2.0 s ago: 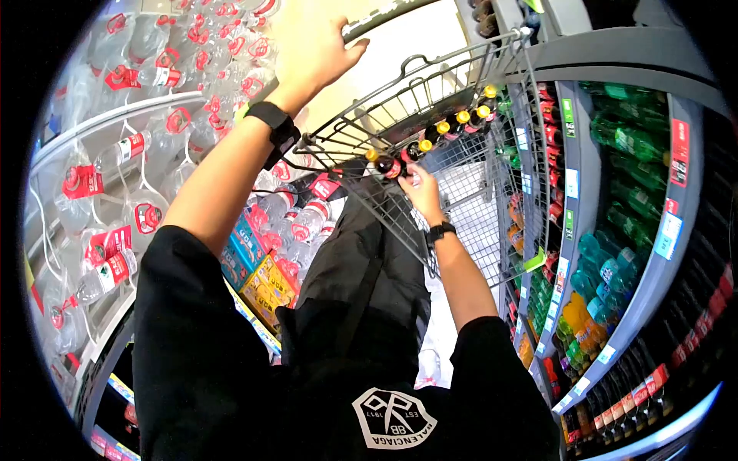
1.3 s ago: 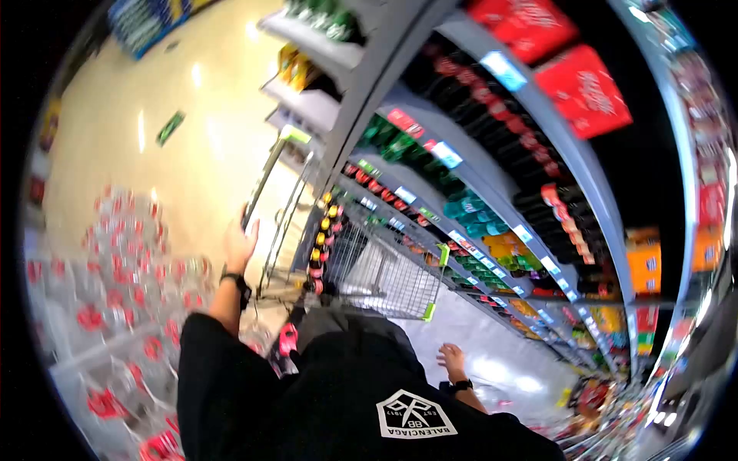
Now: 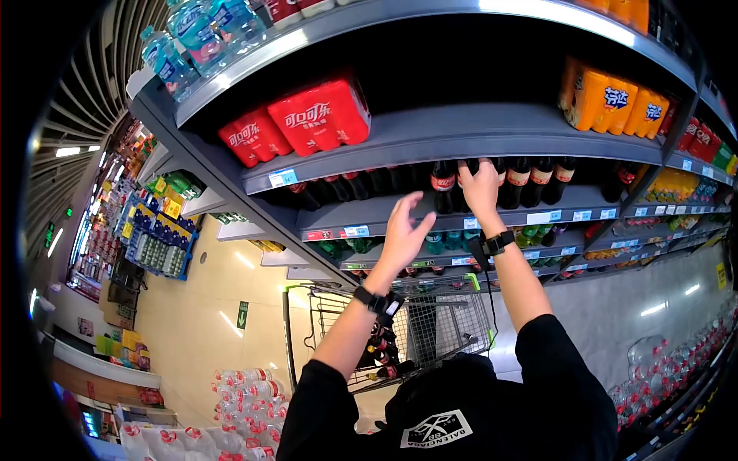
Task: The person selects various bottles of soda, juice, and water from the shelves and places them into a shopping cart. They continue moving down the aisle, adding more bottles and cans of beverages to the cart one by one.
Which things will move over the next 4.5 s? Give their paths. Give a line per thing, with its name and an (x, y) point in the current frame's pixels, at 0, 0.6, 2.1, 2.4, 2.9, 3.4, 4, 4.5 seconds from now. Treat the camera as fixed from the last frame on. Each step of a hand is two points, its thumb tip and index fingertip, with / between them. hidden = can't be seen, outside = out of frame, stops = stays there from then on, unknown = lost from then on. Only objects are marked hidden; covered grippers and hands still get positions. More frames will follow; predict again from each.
yellow-capped cola bottle: (443, 182) (428, 208) (382, 321) (380, 315) (384, 319) (382, 324) stops
yellow-capped cola bottle: (473, 179) (464, 209) (386, 307) stops
left hand: (434, 215)/(422, 191) (433, 201)/(424, 195) (377, 312)/(375, 315) (378, 307)/(371, 316) (396, 314)/(374, 324) (411, 349)/(401, 350) (398, 346)/(393, 344) (405, 355)/(400, 343)
right hand: (460, 158)/(472, 151) (449, 213)/(454, 194) (408, 323)/(409, 319) (446, 351)/(449, 350) (443, 370)/(438, 359) (452, 370)/(447, 360) (492, 332)/(494, 323) (509, 194)/(522, 179)

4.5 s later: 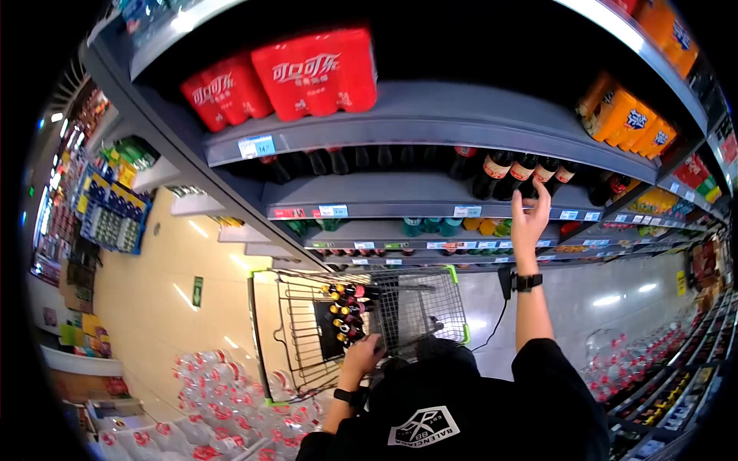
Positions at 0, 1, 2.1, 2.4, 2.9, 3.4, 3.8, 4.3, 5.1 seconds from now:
wire shopping cart with green corners: (367, 320) (354, 327) (354, 327) (354, 327) (354, 327) (354, 327) (353, 336) (353, 335) (366, 322)
yellow-capped cola bottle: (494, 171) (499, 178) (372, 336) (364, 332) (357, 324) (359, 331) stops
yellow-capped cola bottle: (519, 173) (524, 193) (382, 314) (361, 319) (360, 311) (356, 317) stops
left hand: (385, 347)/(379, 334) (523, 154)/(512, 154) (362, 337)/(355, 335) (355, 332)/(348, 330) (345, 326)/(338, 325) (352, 346)/(346, 345) (360, 353)/(357, 361) (360, 354)/(359, 362) (371, 379)/(364, 373)
right hand: (518, 190)/(533, 177) (519, 193)/(528, 178) (375, 319)/(372, 308) (351, 325)/(346, 320) (350, 318)/(346, 311) (350, 319)/(345, 313) (347, 329)/(348, 326) (352, 336)/(354, 331) (477, 354)/(476, 347)

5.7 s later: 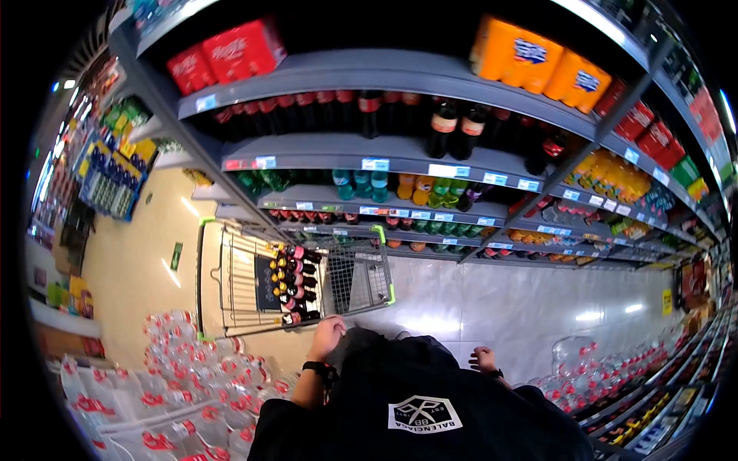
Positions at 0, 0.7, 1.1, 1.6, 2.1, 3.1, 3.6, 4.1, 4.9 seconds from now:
yellow-capped cola bottle: (442, 127) (442, 127) (442, 127) (442, 127) (448, 140) (393, 395) (362, 400) (320, 393) (309, 379)
yellow-capped cola bottle: (469, 130) (469, 130) (469, 130) (471, 131) (478, 124) (366, 261) (307, 300) (280, 293) (245, 298)
left hand: (339, 325)/(344, 325) (428, 268)/(428, 250) (400, 266)/(396, 254) (452, 139)/(435, 116) (459, 142)/(446, 125) (397, 401)/(378, 395) (365, 401)/(347, 396) (322, 388)/(303, 384) (311, 374)/(298, 370)
right hand: (474, 345)/(474, 345) (467, 327)/(465, 326) (474, 225)/(478, 220) (468, 124)/(481, 114) (464, 128)/(474, 114) (354, 267)/(356, 244) (309, 299)/(309, 287) (294, 300)/(293, 290) (275, 312)/(272, 311)

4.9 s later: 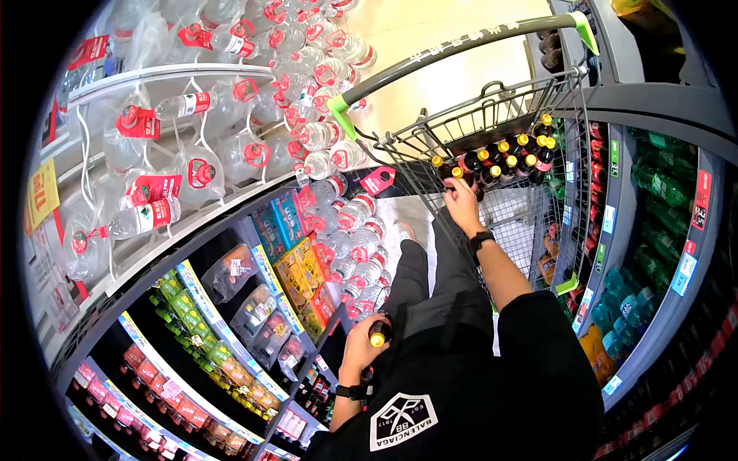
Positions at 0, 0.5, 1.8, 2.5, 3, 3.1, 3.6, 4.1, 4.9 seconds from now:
wire shopping cart with green corners: (490, 179) (490, 179) (490, 179) (490, 179) (490, 179) (490, 179) (508, 176) (508, 199) (484, 248)
yellow-capped cola bottle: (379, 332) (375, 333) (429, 260) (469, 180) (455, 209) stops
yellow-capped cola bottle: (462, 181) (450, 167) (501, 205) hidden hidden hidden hidden hidden hidden
left hand: (388, 341)/(384, 317) (387, 339)/(379, 315) (447, 276)/(451, 249) (470, 191)/(464, 185) (477, 162)/(476, 157) (483, 136)/(481, 135) (428, 61)/(421, 37) (428, 94)/(399, 90) (410, 181)/(392, 170)
right hand: (450, 189)/(448, 178) (436, 165)/(442, 153) (511, 269)/(515, 262) (428, 365)/(433, 361) (432, 369)/(439, 365) (435, 370)/(441, 365) (411, 364)/(418, 360) (402, 369)/(406, 365) (418, 384)/(422, 379)

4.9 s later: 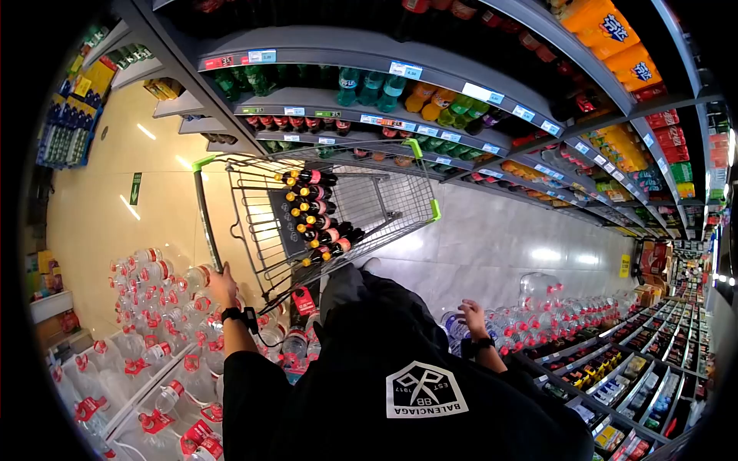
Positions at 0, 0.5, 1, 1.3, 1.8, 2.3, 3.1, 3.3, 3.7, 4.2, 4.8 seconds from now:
wire shopping cart with green corners: (329, 219) (348, 213) (366, 209) (385, 210) (412, 217) (444, 220) (420, 209) (411, 208) (410, 209) (407, 207) (423, 205)
yellow-capped cola bottle: (580, 105) (580, 105) (580, 105) (580, 105) (580, 105) (579, 102) (495, 169) (453, 190) (431, 184) (411, 186) (411, 186)
left hand: (225, 260)/(222, 271) (246, 257)/(242, 266) (268, 254)/(259, 256) (306, 266)/(268, 261) (354, 271)/(306, 266) (416, 271)/(402, 257) (339, 231)/(326, 235) (338, 233)/(333, 236) stops
right hand: (461, 303)/(460, 298) (451, 306)/(451, 300) (476, 307)/(475, 303) (501, 295)/(500, 292) (546, 202)/(547, 195) (593, 86)/(600, 89) (510, 161)/(514, 152) (460, 187)/(462, 176) (430, 184)/(428, 177) (420, 184)/(417, 172) (504, 239)/(503, 235)

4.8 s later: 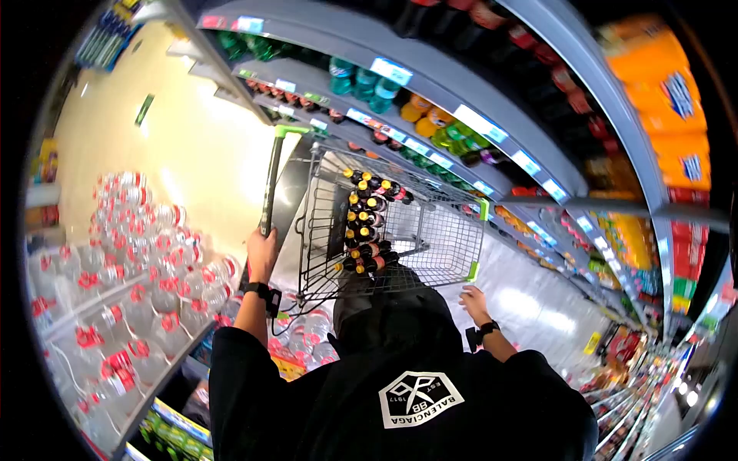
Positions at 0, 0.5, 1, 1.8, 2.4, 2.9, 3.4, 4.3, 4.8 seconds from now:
wire shopping cart with green corners: (383, 225) (396, 242) (419, 253) (440, 271) (468, 285) (484, 293) (536, 311) (519, 294) (473, 270)
orange juice bottle: (617, 211) (617, 211) (617, 211) (617, 211) (617, 211) (618, 211) (624, 250) (519, 318) (484, 275)
left hand: (274, 225)/(270, 232) (294, 230)/(286, 240) (326, 238)/(312, 245) (364, 258)/(347, 241) (379, 267)/(372, 248) (432, 300)/(422, 282) (518, 324)/(522, 302) (512, 314)/(510, 300) (406, 274)/(398, 274)
right hand: (459, 291)/(460, 285) (448, 350)/(448, 347) (458, 370)/(457, 368) (473, 385)/(471, 382) (527, 335)/(529, 331) (636, 225)/(641, 217) (630, 278)/(631, 277) (531, 328)/(533, 323) (491, 278)/(490, 273)

